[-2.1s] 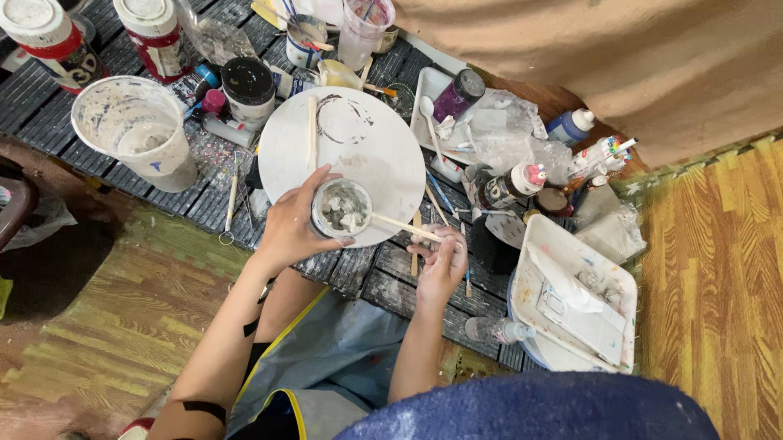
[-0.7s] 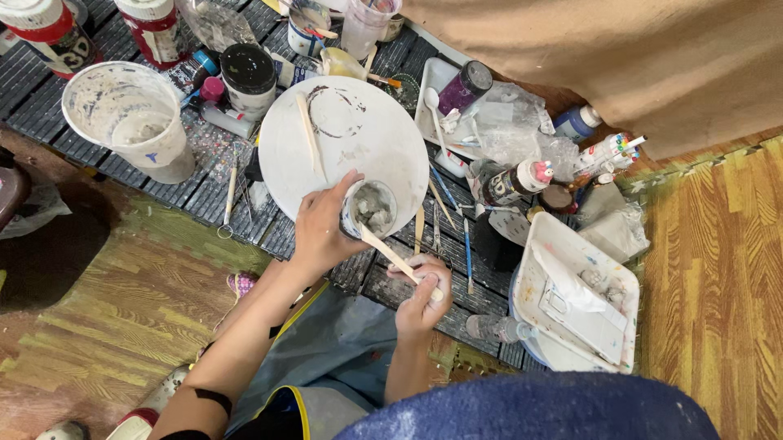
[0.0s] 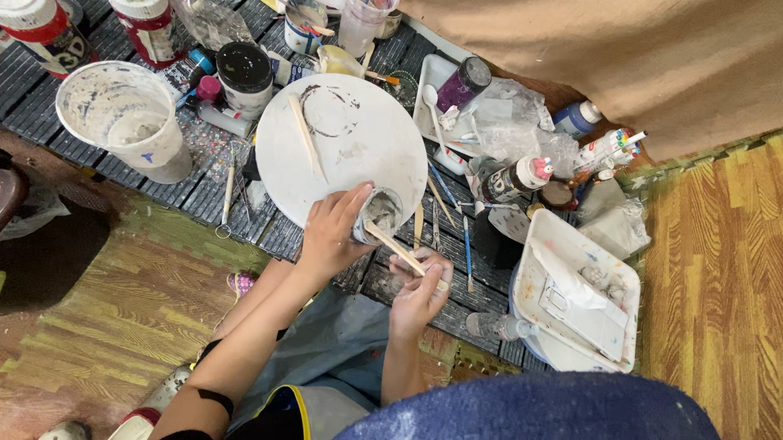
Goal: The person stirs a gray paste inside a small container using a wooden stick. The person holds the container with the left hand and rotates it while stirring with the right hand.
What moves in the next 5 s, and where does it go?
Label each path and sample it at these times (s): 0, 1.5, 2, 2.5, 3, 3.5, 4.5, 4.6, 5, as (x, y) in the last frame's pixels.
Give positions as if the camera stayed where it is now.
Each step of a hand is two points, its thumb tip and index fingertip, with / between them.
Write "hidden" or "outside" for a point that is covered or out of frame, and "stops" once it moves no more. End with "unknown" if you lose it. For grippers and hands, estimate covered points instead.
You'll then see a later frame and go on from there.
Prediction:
small clear container of gray paste: (379, 214) (363, 210) stops
flat wooden sculpting stick: (396, 249) (429, 241) (430, 229) (434, 248) (440, 234) (420, 237) (435, 235) (429, 237) (421, 242)
left hand: (372, 246)/(369, 184) (369, 240)/(346, 170) stops
right hand: (439, 266)/(425, 266) (454, 254)/(453, 250) (457, 243)/(453, 237) (460, 263)/(457, 259) (473, 254)/(468, 241) (438, 263)/(436, 251) (465, 261)/(480, 237) (455, 256)/(472, 233) (442, 255)/(469, 224)

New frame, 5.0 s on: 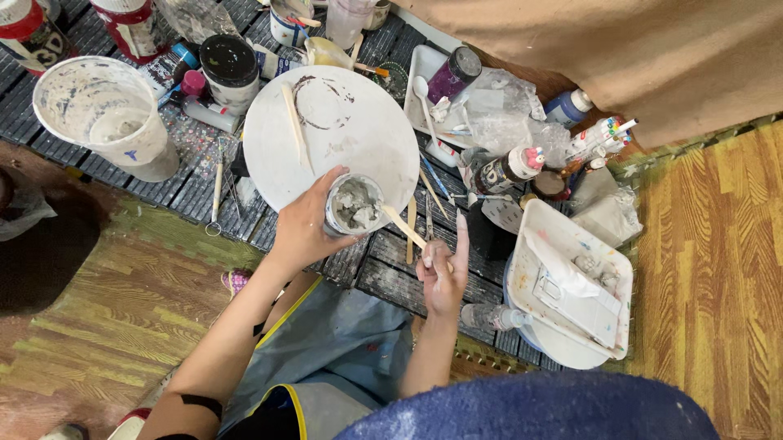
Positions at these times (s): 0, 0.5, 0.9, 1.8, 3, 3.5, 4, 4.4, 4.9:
flat wooden sculpting stick: (415, 237) (420, 245) (424, 234) (416, 238) (423, 243) (415, 236) (417, 241) (427, 231) (397, 221)
left hand: (363, 233)/(338, 166) (362, 233)/(337, 168) (363, 233)/(338, 166) (362, 235)/(337, 167) (362, 235)/(337, 170) (363, 235)/(337, 166) (362, 235)/(337, 168) (358, 235)/(312, 161) (347, 236)/(300, 171)
right hand: (436, 249)/(462, 218) (444, 258)/(465, 226) (464, 252)/(454, 245) (450, 258)/(443, 257) (448, 266)/(448, 257) (443, 258)/(451, 240) (451, 255)/(458, 241) (445, 250)/(460, 230) (417, 242)/(421, 227)

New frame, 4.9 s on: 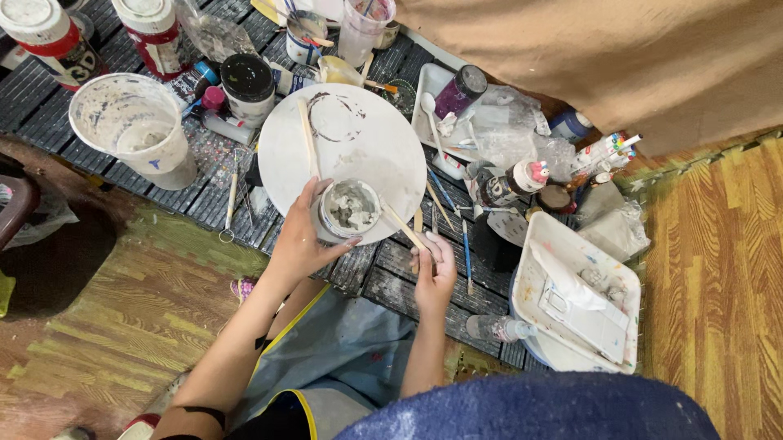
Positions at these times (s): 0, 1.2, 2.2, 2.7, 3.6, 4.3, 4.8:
small clear container of gray paste: (349, 209) (350, 210) (365, 211) (364, 212) (363, 211) (352, 213) (350, 210)
flat wooden sculpting stick: (405, 229) (414, 240) (413, 241) (397, 202) (436, 211) (411, 200) (435, 197)
left hand: (355, 241)/(312, 177) (350, 243)/(309, 181) (342, 240)/(326, 203) (374, 247)/(321, 177) (372, 245)/(322, 180) (349, 245)/(316, 174) (353, 244)/(314, 175)
right hand: (424, 249)/(429, 234) (434, 260)/(437, 251) (438, 260)/(439, 252) (427, 216)/(426, 211) (463, 224)/(467, 219) (445, 196)/(447, 189) (466, 204)/(473, 196)

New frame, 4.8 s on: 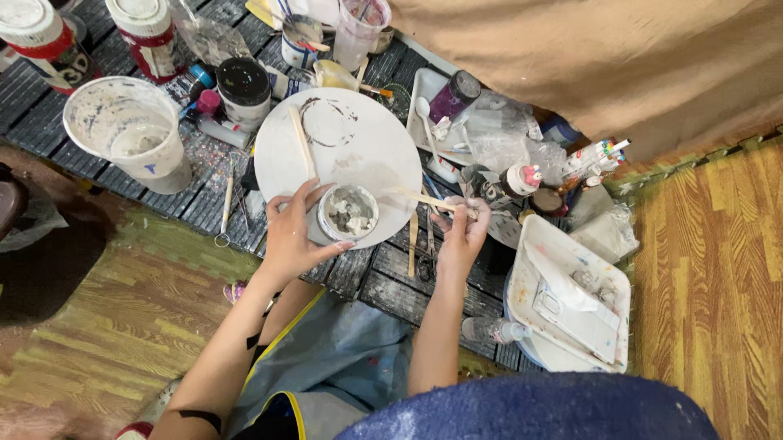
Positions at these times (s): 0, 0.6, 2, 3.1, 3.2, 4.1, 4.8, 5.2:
flat wooden sculpting stick: (431, 200) (421, 219) (413, 251) (428, 236) (432, 231) (402, 235) (409, 226) (400, 193)
left hand: (350, 247)/(312, 179) (350, 247)/(312, 181) (357, 256)/(313, 181) (357, 255)/(318, 184) (358, 255)/(319, 184) (336, 249)/(304, 179) (322, 226)/(295, 179) (343, 245)/(312, 188)
right hand: (462, 206)/(468, 199) (453, 219)/(454, 214) (445, 258)/(443, 252) (456, 249)/(464, 244) (459, 251)/(466, 244) (420, 253)/(428, 245) (447, 241)/(445, 229) (449, 204)/(432, 202)

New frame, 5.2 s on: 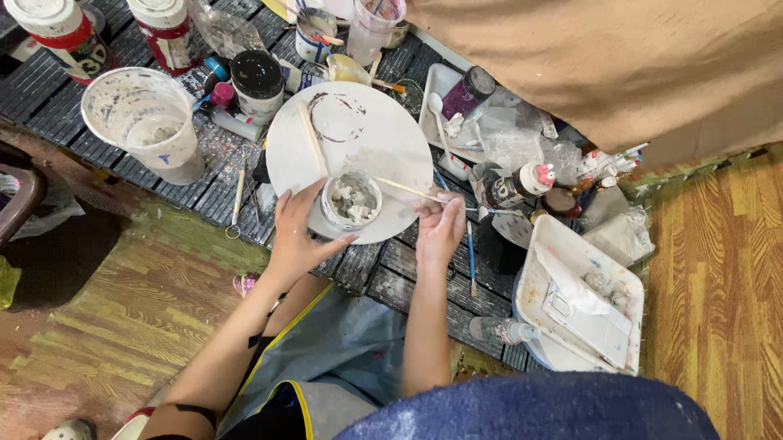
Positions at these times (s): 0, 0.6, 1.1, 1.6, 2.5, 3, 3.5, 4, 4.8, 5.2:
flat wooden sculpting stick: (410, 189) (423, 204) (420, 214) (412, 203) (400, 239) (428, 215) (415, 237) (411, 214) (409, 241) (390, 258)
left hand: (351, 240)/(322, 182) (351, 233)/(322, 182) (350, 233)/(322, 183) (350, 235)/(320, 189) (345, 241)/(316, 209) (350, 247)/(316, 189) stops
right hand: (459, 202)/(441, 200) (482, 226)/(461, 218) (482, 219)/(461, 219) (461, 225)/(442, 221) (467, 267)/(444, 266) (477, 241)/(458, 232) (474, 263)/(453, 258) (459, 231)/(450, 221) (471, 269)/(451, 264) (453, 266)/(438, 266)

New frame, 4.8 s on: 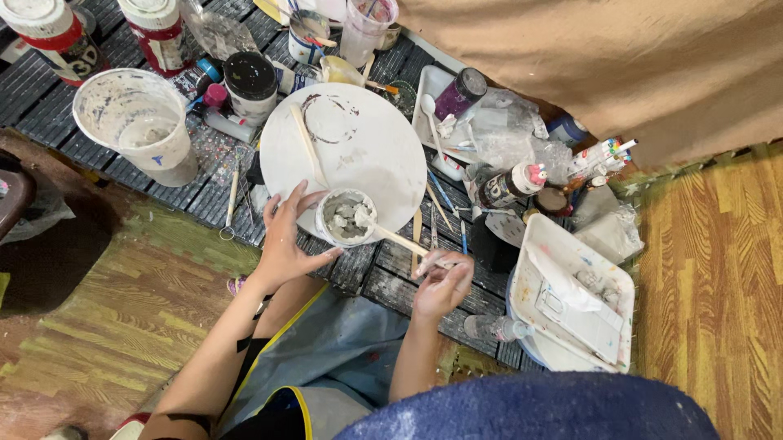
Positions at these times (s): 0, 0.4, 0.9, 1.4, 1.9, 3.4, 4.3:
flat wooden sculpting stick: (404, 242) (385, 258) (404, 231) (402, 246) (411, 243) (412, 236) (407, 226)
left hand: (339, 255)/(302, 184) (352, 253)/(307, 187) (347, 248)/(312, 185) (348, 246)/(314, 186) (349, 246)/(315, 186) (356, 249)/(330, 191) (356, 248)/(330, 191)
right hand: (466, 268)/(446, 263) (447, 265)/(432, 266) (441, 250)/(433, 249) (435, 255)/(426, 253) (453, 255)/(442, 254) (454, 233)/(455, 228) (450, 243)/(441, 239)

